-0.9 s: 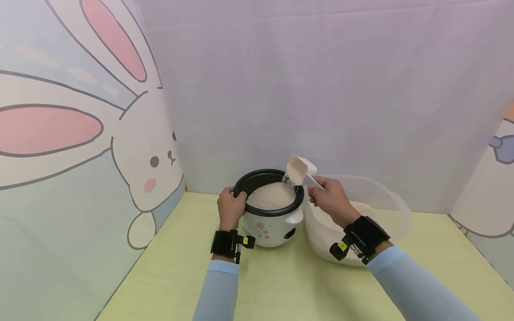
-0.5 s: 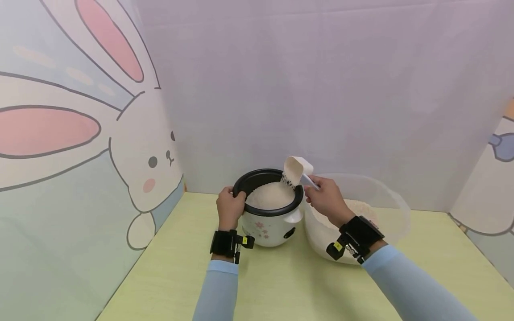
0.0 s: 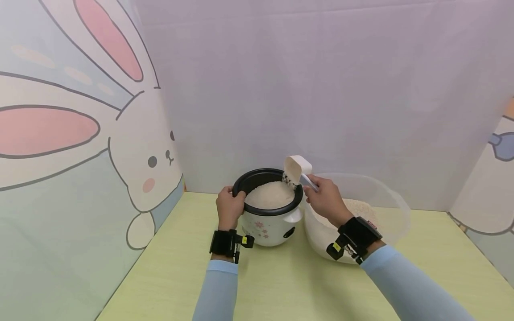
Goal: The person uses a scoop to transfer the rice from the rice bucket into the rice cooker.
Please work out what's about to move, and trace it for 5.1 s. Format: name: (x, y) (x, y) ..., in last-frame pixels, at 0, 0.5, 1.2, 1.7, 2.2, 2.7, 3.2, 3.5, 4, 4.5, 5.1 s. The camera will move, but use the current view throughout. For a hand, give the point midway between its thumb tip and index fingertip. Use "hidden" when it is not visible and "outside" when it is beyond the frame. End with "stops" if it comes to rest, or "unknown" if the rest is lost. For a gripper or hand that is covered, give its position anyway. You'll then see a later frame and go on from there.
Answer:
white plastic rice scoop: (299, 169) (294, 172) (290, 175) (287, 172) (284, 175) (283, 174) (283, 176) (287, 165) (328, 148) (382, 152) (433, 184)
right hand: (308, 181) (305, 183) (302, 186) (300, 186) (299, 190) (300, 189) (300, 191) (302, 183) (339, 170) (386, 174) (430, 201)

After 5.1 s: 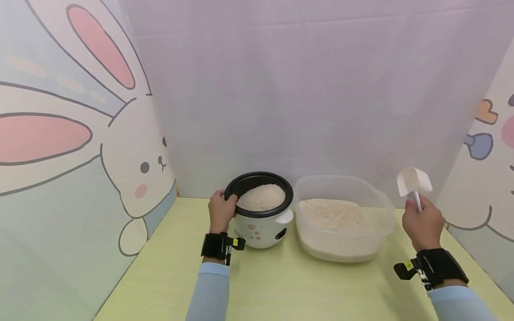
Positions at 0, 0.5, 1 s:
white plastic rice scoop: (414, 183) (400, 211) (385, 219)
right hand: (412, 199) (405, 224) (396, 233)

